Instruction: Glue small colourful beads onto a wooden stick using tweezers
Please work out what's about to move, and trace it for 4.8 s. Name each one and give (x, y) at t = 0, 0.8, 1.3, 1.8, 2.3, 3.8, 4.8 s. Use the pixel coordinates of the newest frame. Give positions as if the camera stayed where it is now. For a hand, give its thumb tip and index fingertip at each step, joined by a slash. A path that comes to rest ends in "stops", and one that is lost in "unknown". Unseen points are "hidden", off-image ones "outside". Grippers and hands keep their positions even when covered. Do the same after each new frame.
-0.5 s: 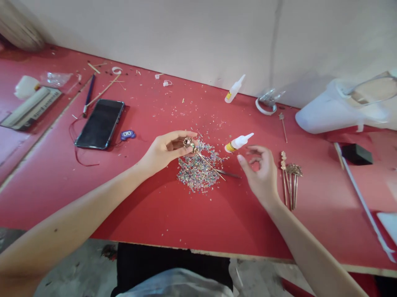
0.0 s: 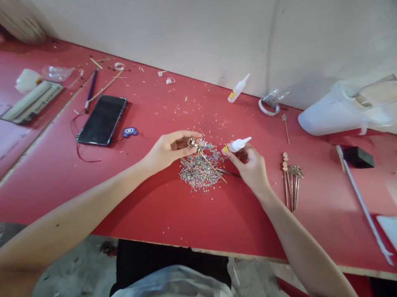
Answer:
gold ornamental hair stick: (199, 150) (200, 152) (201, 154) (205, 159) stops
metal tweezers: (228, 172) (236, 161) (227, 162) (228, 166) (228, 166) (229, 168) (228, 170)
left hand: (196, 150)/(200, 138) (198, 155)/(203, 141) (202, 159)/(207, 145) (204, 164)/(212, 148) stops
right hand: (226, 153)/(231, 147) (232, 165)/(234, 158) (220, 162)/(218, 162) (220, 167)/(218, 164) (221, 166)/(218, 164) (221, 168)/(219, 166) (220, 170)/(217, 169)

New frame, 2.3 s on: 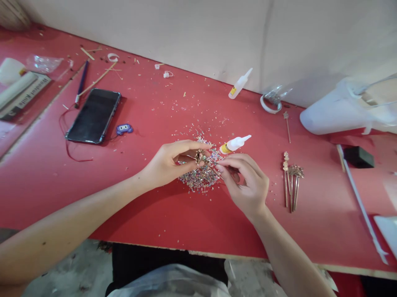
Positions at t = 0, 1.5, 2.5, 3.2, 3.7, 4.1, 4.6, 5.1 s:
left hand: (203, 164)/(211, 148) (203, 165)/(212, 148) (204, 164)/(210, 147) (204, 170)/(211, 146) stops

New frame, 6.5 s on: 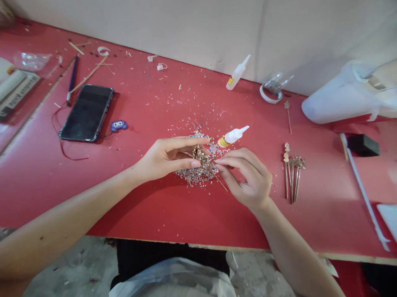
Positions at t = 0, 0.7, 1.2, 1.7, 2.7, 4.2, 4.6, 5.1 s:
gold ornamental hair stick: (201, 155) (201, 156) (201, 155) (201, 155) (175, 112) (186, 124) (187, 125) (194, 138)
left hand: (201, 166)/(212, 141) (200, 168)/(213, 142) (199, 166)/(211, 140) (200, 166)/(210, 141) (166, 110)/(168, 93) (185, 133)/(181, 119) (186, 134)/(182, 120) (196, 149)/(197, 132)
right hand: (219, 166)/(216, 164) (220, 165)/(216, 164) (220, 165)/(217, 164) (220, 163)/(218, 163) (226, 166)/(225, 164) (212, 166)/(210, 167) (214, 166)/(212, 166) (222, 165)/(222, 163)

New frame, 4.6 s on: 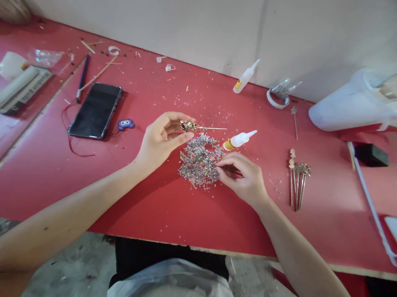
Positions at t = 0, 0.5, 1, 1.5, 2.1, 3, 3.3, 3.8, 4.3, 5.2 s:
gold ornamental hair stick: (195, 127) (202, 140) (204, 140) (201, 137) (202, 138) (204, 145) (204, 146) (204, 145) (204, 145) (184, 114)
metal tweezers: (228, 169) (235, 166) (229, 163) (229, 166) (231, 167) (219, 163) (218, 164) (227, 167) (227, 166) (242, 156)
left hand: (193, 136)/(190, 121) (203, 151)/(205, 134) (201, 151)/(207, 149) (200, 146)/(205, 140) (198, 146)/(204, 146) (202, 156)/(207, 156) (201, 155)/(205, 157) (201, 154)/(204, 157) (202, 155)/(205, 158) (178, 114)/(182, 96)
right hand: (219, 170)/(217, 169) (228, 168)/(228, 167) (227, 165)/(226, 166) (219, 167)/(216, 165) (222, 168)/(221, 165) (217, 164)/(215, 165) (215, 164)/(214, 164) (218, 166)/(217, 163) (220, 166)/(218, 162) (240, 159)/(242, 157)

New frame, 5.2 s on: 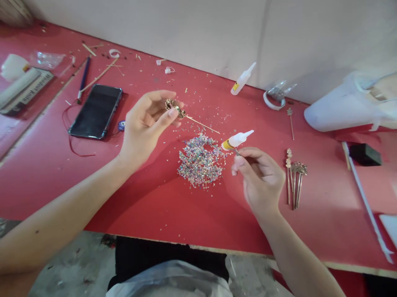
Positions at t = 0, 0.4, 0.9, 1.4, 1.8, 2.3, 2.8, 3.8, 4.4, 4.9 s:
gold ornamental hair stick: (183, 114) (208, 160) stops
metal tweezers: (240, 154) (237, 157) (223, 164) (224, 165) (224, 166) (229, 171) (227, 169) (228, 169) (227, 171) (227, 173)
left hand: (177, 114)/(181, 97) (207, 158)/(216, 145) (208, 160)/(217, 146) (208, 163)/(217, 148) stops
right hand: (238, 158)/(240, 156) (237, 162)/(237, 160) (222, 166)/(223, 167) (222, 166)/(224, 167) (222, 167)/(224, 169) (222, 169)/(224, 168) stops

